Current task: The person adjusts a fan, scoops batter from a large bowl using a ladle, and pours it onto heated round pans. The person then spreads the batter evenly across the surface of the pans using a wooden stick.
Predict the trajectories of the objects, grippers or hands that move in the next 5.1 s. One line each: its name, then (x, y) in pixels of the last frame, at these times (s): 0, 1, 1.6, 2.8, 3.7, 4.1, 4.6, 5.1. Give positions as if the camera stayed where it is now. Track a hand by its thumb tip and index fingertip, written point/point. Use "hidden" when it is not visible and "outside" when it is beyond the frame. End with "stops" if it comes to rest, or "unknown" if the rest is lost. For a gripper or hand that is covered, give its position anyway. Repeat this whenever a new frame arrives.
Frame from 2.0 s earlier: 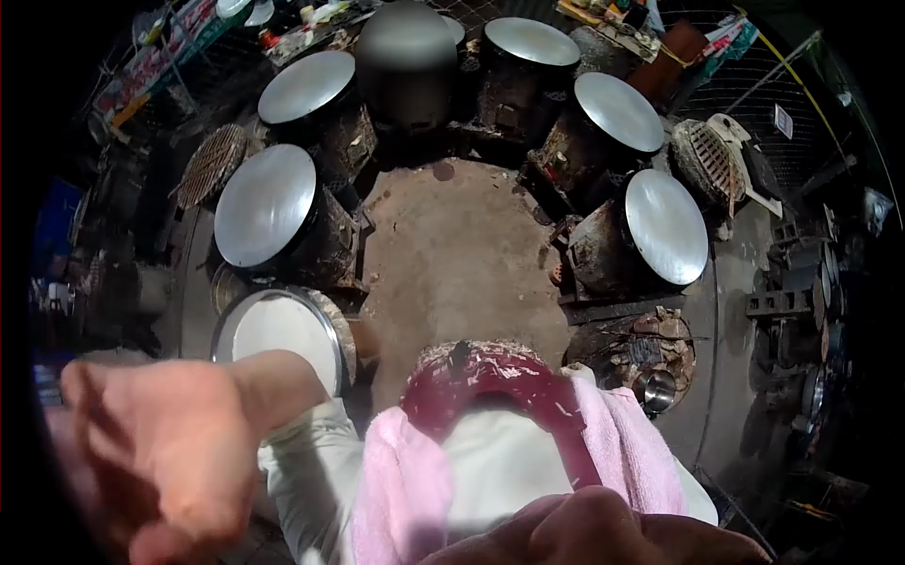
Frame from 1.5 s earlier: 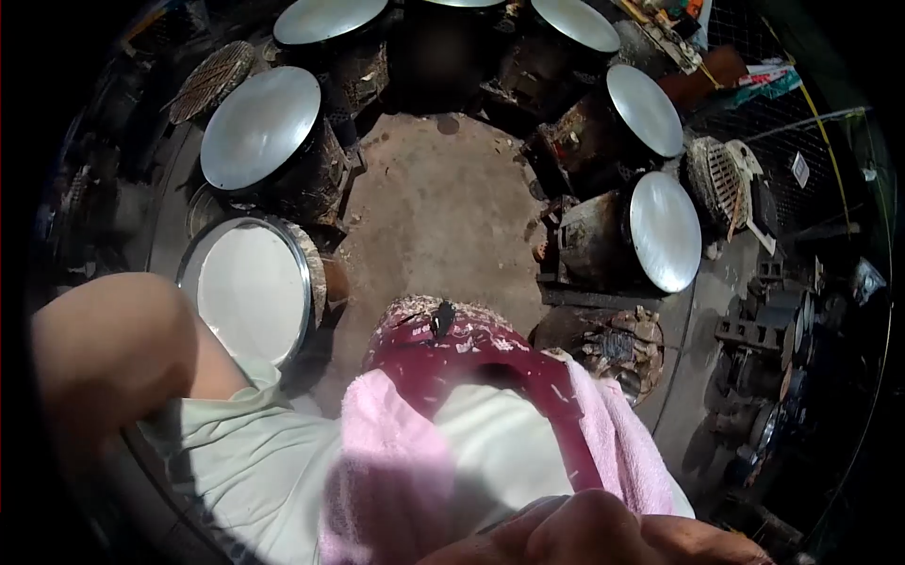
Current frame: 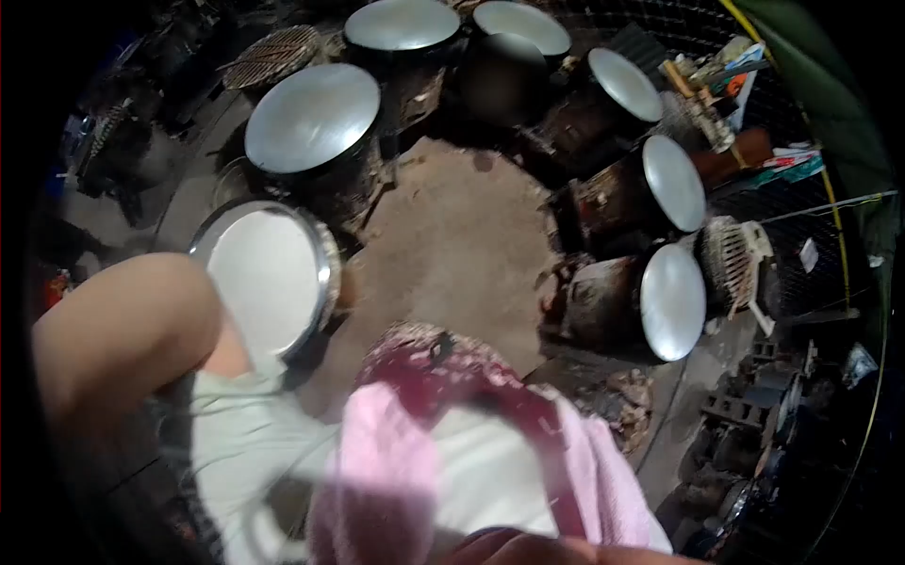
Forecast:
right hand: (536, 385)/(540, 383) (521, 359)/(527, 359) (534, 324)/(536, 325) (524, 64)/(526, 63) outside outside outside outside

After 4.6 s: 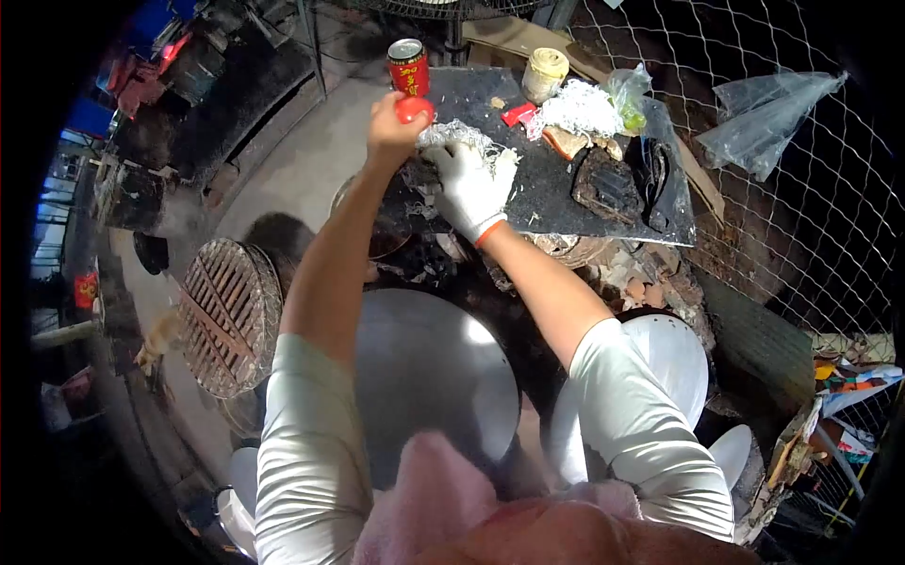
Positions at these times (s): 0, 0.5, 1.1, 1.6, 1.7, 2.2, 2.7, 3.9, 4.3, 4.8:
red apple: (413, 110) (253, 250) (236, 478) (258, 494) (259, 495) (263, 487) (261, 470) (402, 99) (408, 106) (398, 116)
frayed gray-white rag: (464, 147) (487, 126) (353, 181) (428, 123) (373, 140) (409, 110) (403, 136) (456, 132) stops
left hand: (420, 110)/(403, 92) (227, 253)/(249, 238) (215, 490)/(223, 463) (236, 506)/(243, 480) (237, 505)/(245, 480) (241, 497)/(251, 471) (236, 479)/(247, 449) (418, 105)/(389, 89) (415, 114)/(394, 87) (361, 158)/(357, 139)
right hand: (441, 176)/(432, 155) (488, 110)/(502, 72) (343, 201)/(332, 175) (404, 139)/(413, 116) (359, 171)/(357, 149) (389, 118)/(407, 91) (425, 148)/(404, 131) (491, 206)/(462, 175) (512, 260)/(488, 227) (556, 409)/(542, 371)

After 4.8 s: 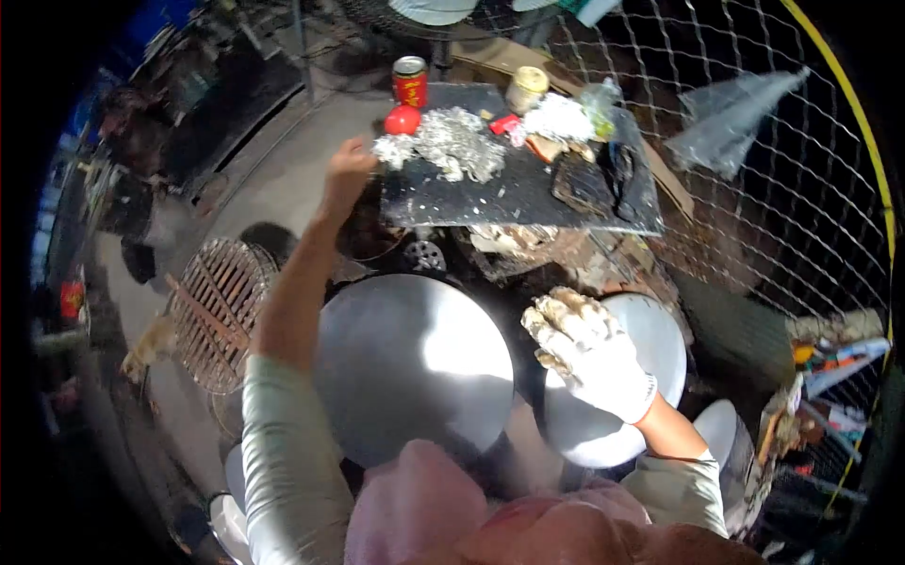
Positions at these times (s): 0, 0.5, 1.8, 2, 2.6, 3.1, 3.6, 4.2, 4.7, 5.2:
left hand: (369, 160)/(365, 143) (326, 406)/(327, 390) outside outside outside outside outside outside unknown
right hand: (552, 355)/(539, 318) (559, 511)/(564, 487) outside outside outside outside outside outside outside outside

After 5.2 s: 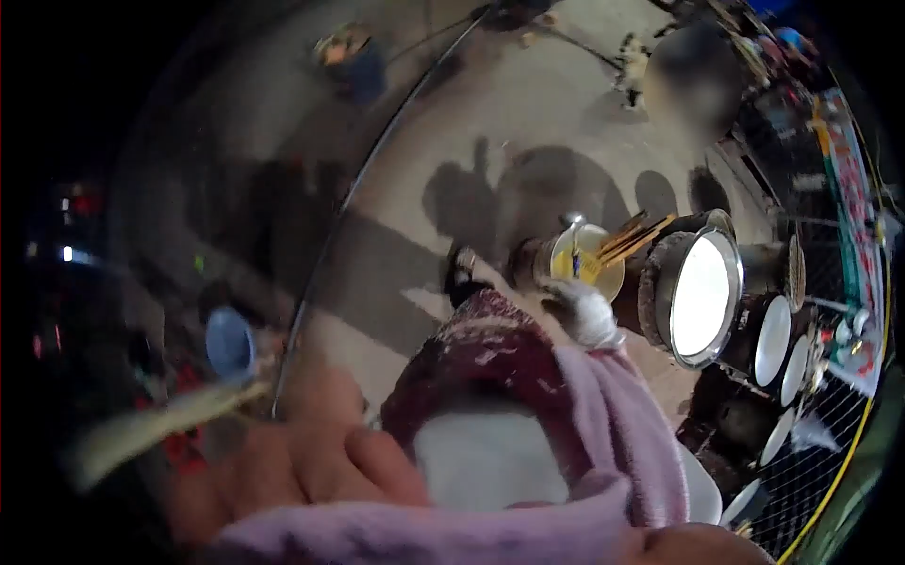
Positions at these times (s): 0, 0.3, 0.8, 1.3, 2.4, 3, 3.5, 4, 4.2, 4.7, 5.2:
left hand: (371, 562)/(399, 545) (504, 70)/(586, 57) outside outside (809, 59)/(810, 65) (849, 142)/(846, 139) (849, 169)/(847, 175) (833, 213)/(832, 219) (846, 240)/(845, 245) (864, 309)/(864, 311) (861, 312)/(860, 312)
right hand: (552, 305)/(546, 278) (566, 194)/(568, 164) (599, 122)/(604, 116) (640, 101)/(645, 98) (758, 127)/(761, 132) (800, 171)/(801, 173) (818, 194)/(818, 200) (827, 238)/(828, 244) (830, 250)/(830, 256) (822, 242)/(820, 247) (829, 242)/(827, 246)

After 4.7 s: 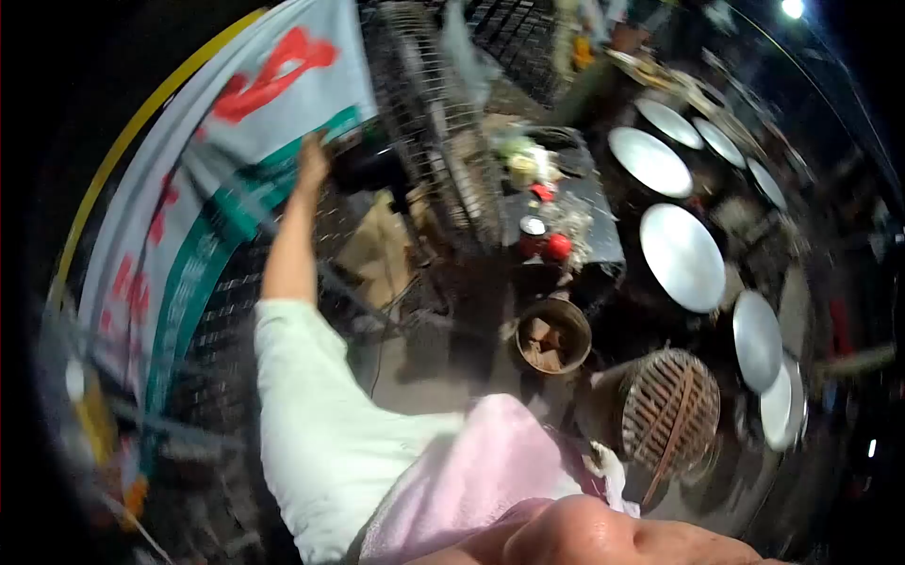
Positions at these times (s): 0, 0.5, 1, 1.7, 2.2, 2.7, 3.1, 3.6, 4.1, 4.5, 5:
left hand: (332, 139)/(328, 132) (337, 143)/(330, 143) (336, 140)/(326, 144) (340, 141)/(324, 147) (343, 140)/(327, 149) (342, 140)/(326, 149) (341, 140)/(326, 148) (342, 141)/(327, 147) (342, 142)/(328, 147) (339, 142)/(325, 144) (421, 276)/(409, 268)
right hand: (587, 457)/(594, 444) (571, 458)/(581, 447) (562, 472)/(573, 461) (552, 475)/(561, 464) (549, 474)/(557, 465) (547, 472)/(554, 464) (547, 473)/(555, 465) (545, 471)/(552, 465) (541, 471)/(544, 464) (533, 478)/(542, 470) (517, 533)/(522, 534)

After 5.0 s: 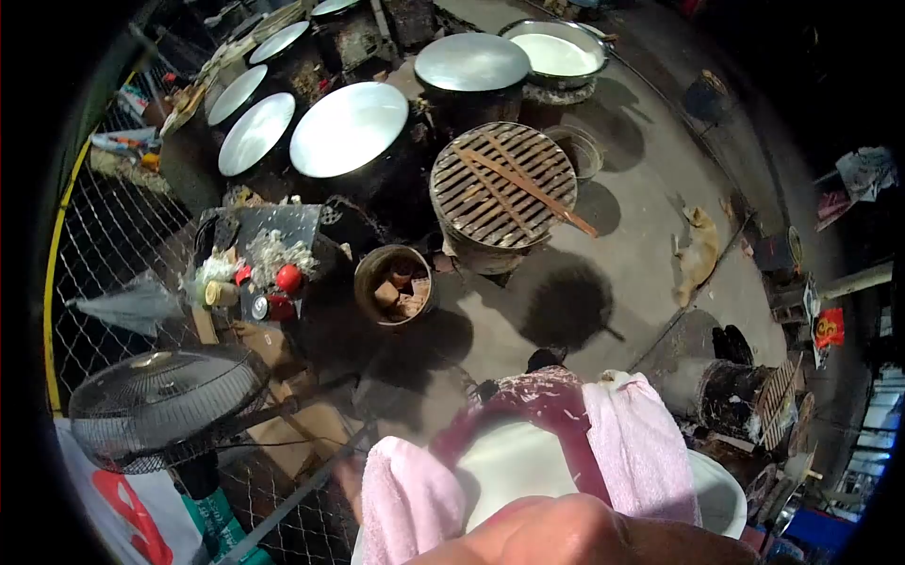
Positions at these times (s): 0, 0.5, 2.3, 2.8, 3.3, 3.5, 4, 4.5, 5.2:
short wooden spreader stick: hidden hidden (560, 24) (560, 24) (560, 24) (560, 24) (559, 31) (559, 38) (564, 43)
left hand: (300, 435)/(294, 441) (517, 326)/(507, 326) (667, 60)/(661, 60) (639, 20)/(633, 19) (616, 4)/(612, 6) (602, 2)/(601, 6) (567, 36)/(568, 40) (566, 39)/(568, 44) (571, 43)/(573, 47)
right hand: (590, 379)/(594, 371) (658, 357)/(657, 355) (710, 78)/(709, 78) (677, 52)/(676, 54) (620, 7)/(619, 7) outside outside outside outside

